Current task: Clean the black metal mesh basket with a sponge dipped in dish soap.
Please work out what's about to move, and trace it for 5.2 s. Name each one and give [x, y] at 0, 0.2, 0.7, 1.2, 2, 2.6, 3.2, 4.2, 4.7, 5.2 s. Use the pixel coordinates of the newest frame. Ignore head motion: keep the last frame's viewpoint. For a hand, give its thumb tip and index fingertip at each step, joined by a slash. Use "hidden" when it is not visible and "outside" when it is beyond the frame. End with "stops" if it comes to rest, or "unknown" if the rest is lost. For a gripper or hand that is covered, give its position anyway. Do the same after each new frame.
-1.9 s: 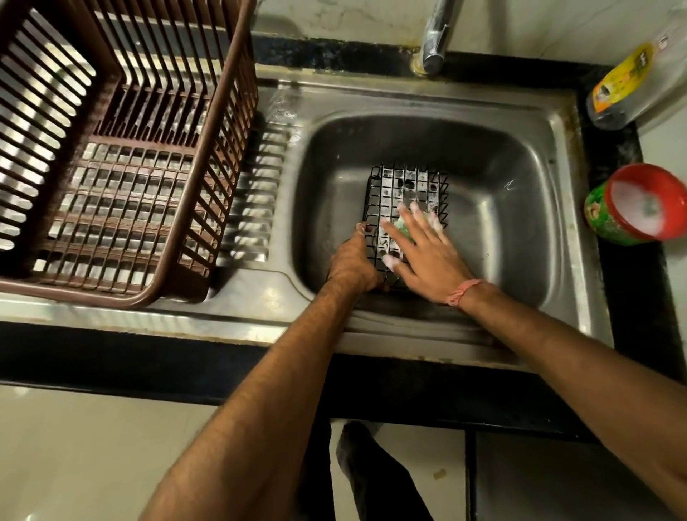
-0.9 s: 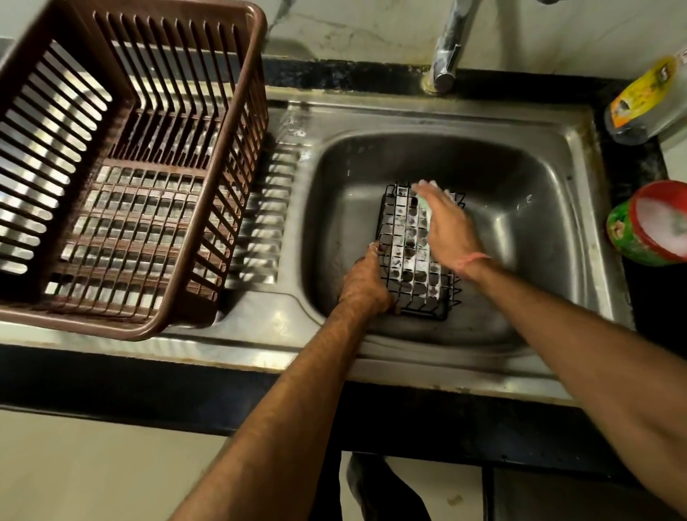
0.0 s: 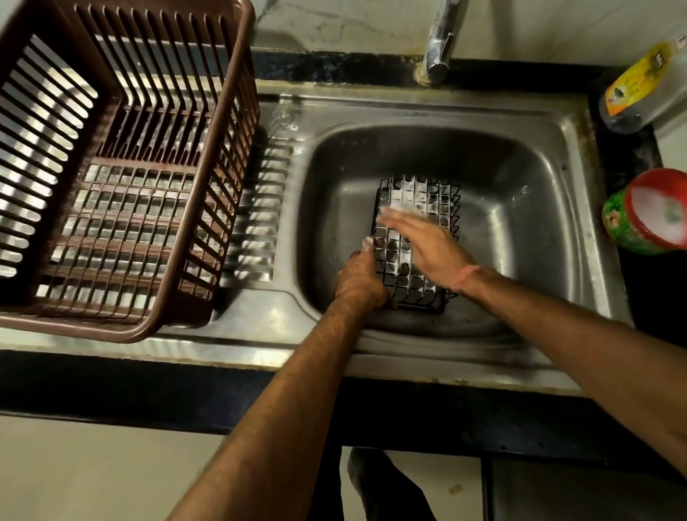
black wire mesh basket: [415, 243] [416, 240] [416, 240] [416, 242] [415, 241] [416, 242] [416, 242] [427, 237] [417, 225] [408, 230]
green soapy sponge: hidden hidden hidden [402, 249] [423, 275] [429, 284] [442, 199] [452, 202] [455, 165] [397, 150]
left hand: [395, 302]/[363, 238] [387, 294]/[362, 236] [390, 286]/[365, 236] [396, 302]/[364, 237] [399, 303]/[366, 241] [398, 305]/[369, 244] [396, 303]/[368, 245] [407, 268]/[390, 248] [452, 237]/[400, 200] [422, 237]/[401, 204]
right hand: [430, 245]/[384, 217] [446, 292]/[387, 271] [445, 297]/[386, 281] [400, 254]/[391, 243] [420, 280]/[418, 274] [430, 289]/[423, 282] [446, 210]/[437, 193] [440, 198]/[439, 190] [442, 166]/[430, 181] [378, 156]/[394, 169]

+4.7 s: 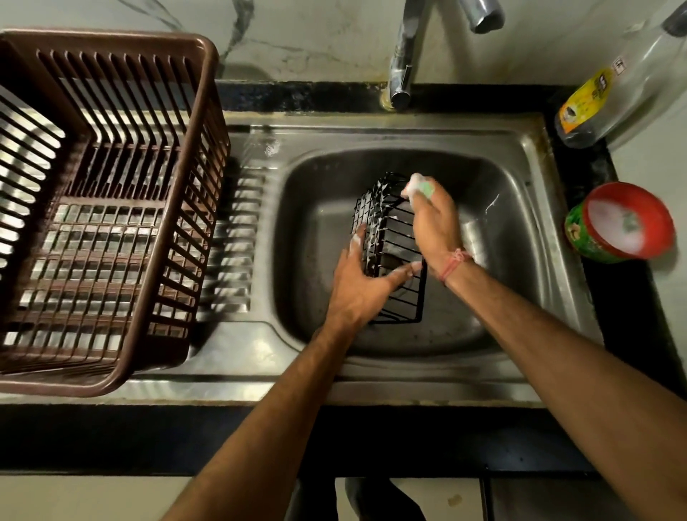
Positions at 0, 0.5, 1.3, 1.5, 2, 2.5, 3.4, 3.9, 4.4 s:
green soapy sponge: [422, 188] [366, 175] [393, 173] [372, 187] hidden hidden [373, 203] [386, 220] [386, 211]
left hand: [423, 258]/[373, 223] [396, 258]/[374, 227] [386, 252]/[368, 222] [384, 252]/[369, 225] [385, 252]/[366, 223] stops
right hand: [410, 189]/[400, 204] [349, 182]/[364, 193] [401, 189]/[368, 187] [396, 222]/[373, 215] [395, 197]/[354, 174] [376, 229]/[360, 195] [390, 208]/[359, 188] [403, 220]/[370, 213] [393, 212]/[369, 183]

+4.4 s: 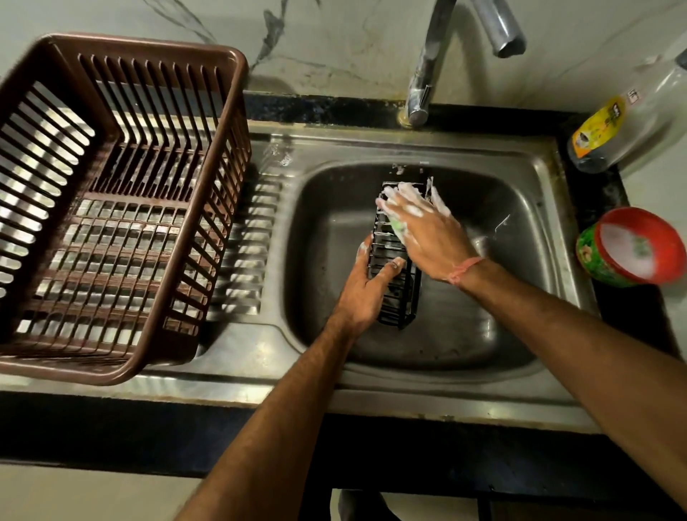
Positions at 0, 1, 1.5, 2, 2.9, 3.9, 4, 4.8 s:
green soapy sponge: [398, 223] [413, 267] [399, 213] [396, 268] [393, 255] hidden hidden hidden
left hand: [399, 259]/[385, 236] [398, 262]/[389, 239] [433, 300]/[394, 244] [424, 294]/[392, 254] [426, 294]/[386, 252] [427, 293]/[387, 263] [424, 293]/[383, 260] [422, 289]/[389, 270]
right hand: [406, 225]/[384, 195] [413, 276]/[399, 240] [396, 214]/[399, 189] [397, 272]/[386, 254] [393, 260]/[394, 248] [408, 227]/[399, 215] [410, 240]/[409, 217] [480, 311]/[416, 336]

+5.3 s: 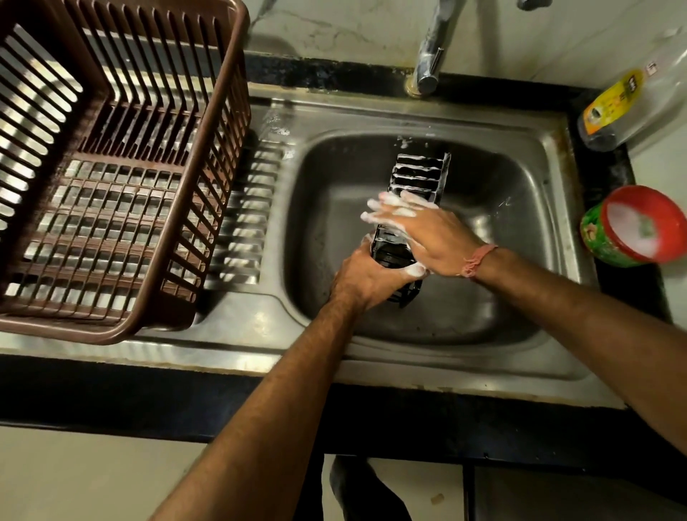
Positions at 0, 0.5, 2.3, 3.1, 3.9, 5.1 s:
green soapy sponge: hidden hidden hidden [387, 267] [381, 262] [405, 270]
left hand: [430, 265]/[395, 240] [431, 265]/[394, 238] [400, 298]/[397, 265] [398, 300]/[393, 255] [404, 298]/[398, 263] [409, 302]/[395, 253]
right hand: [411, 228]/[375, 213] [393, 235]/[367, 229] [404, 268]/[386, 268] [389, 271]/[372, 256] [393, 264]/[369, 258] [411, 277]/[399, 268]

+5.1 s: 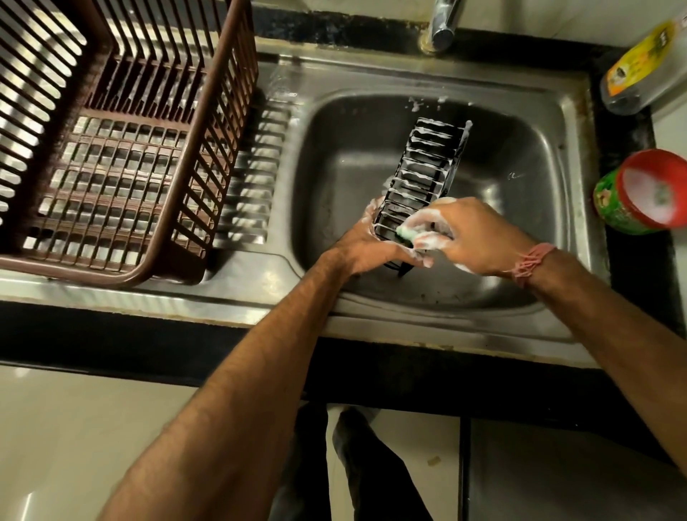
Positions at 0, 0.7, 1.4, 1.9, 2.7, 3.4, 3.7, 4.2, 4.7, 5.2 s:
black wire mesh basket: [419, 190] [419, 188] [417, 190] [415, 190] [416, 193] [413, 193] [400, 196] [405, 201] [414, 214] [416, 213]
green soapy sponge: [411, 233] [406, 209] [426, 172] [437, 133] [399, 166] [448, 191] [403, 228] [400, 225] [380, 193] [396, 205]
left hand: [415, 267]/[402, 218] [424, 265]/[392, 213] [425, 265]/[394, 210] [421, 265]/[393, 210] [415, 275]/[399, 219] [421, 229]/[405, 226] [421, 202]/[410, 214] [371, 240]/[372, 235] [377, 252]/[370, 231] [372, 251]/[379, 225]
right hand: [417, 240]/[406, 231] [409, 211]/[406, 206] [434, 172]/[431, 170] [451, 135]/[446, 128] [405, 166]/[398, 155] [453, 190]/[449, 179] [406, 217]/[406, 202] [416, 224]/[407, 212] [386, 190]/[378, 189] [404, 206]/[397, 196]

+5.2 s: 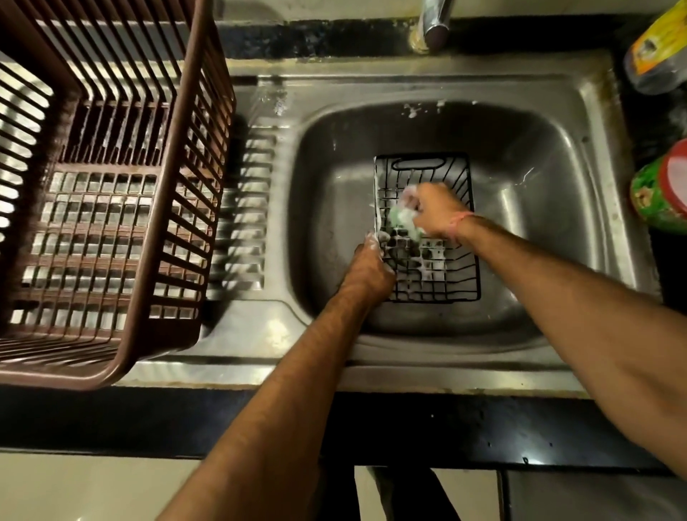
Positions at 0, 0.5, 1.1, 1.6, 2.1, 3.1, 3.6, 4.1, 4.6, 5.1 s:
black wire mesh basket: [425, 228] [424, 227] [424, 229] [425, 227] [430, 215] [439, 197] [435, 192] stops
green soapy sponge: [403, 218] [403, 275] [391, 247] [408, 256] [434, 282] [420, 242] [416, 225] [416, 226] [422, 234] [410, 232]
left hand: [381, 274]/[386, 243] [403, 278]/[359, 229] [389, 272]/[371, 236] [386, 274]/[373, 234] [387, 270]/[402, 242] [410, 257]/[364, 192] [401, 253]/[399, 216] [403, 256]/[392, 212] [409, 251]/[393, 209] [406, 249]/[394, 210]
right hand: [411, 219]/[402, 209] [400, 295]/[404, 290] [399, 261]/[388, 247] [412, 270]/[411, 267] [437, 286]/[430, 282] [430, 247]/[422, 248] [423, 233]/[423, 222] [430, 241]/[425, 225] [424, 242]/[425, 238] [402, 231]/[418, 223]

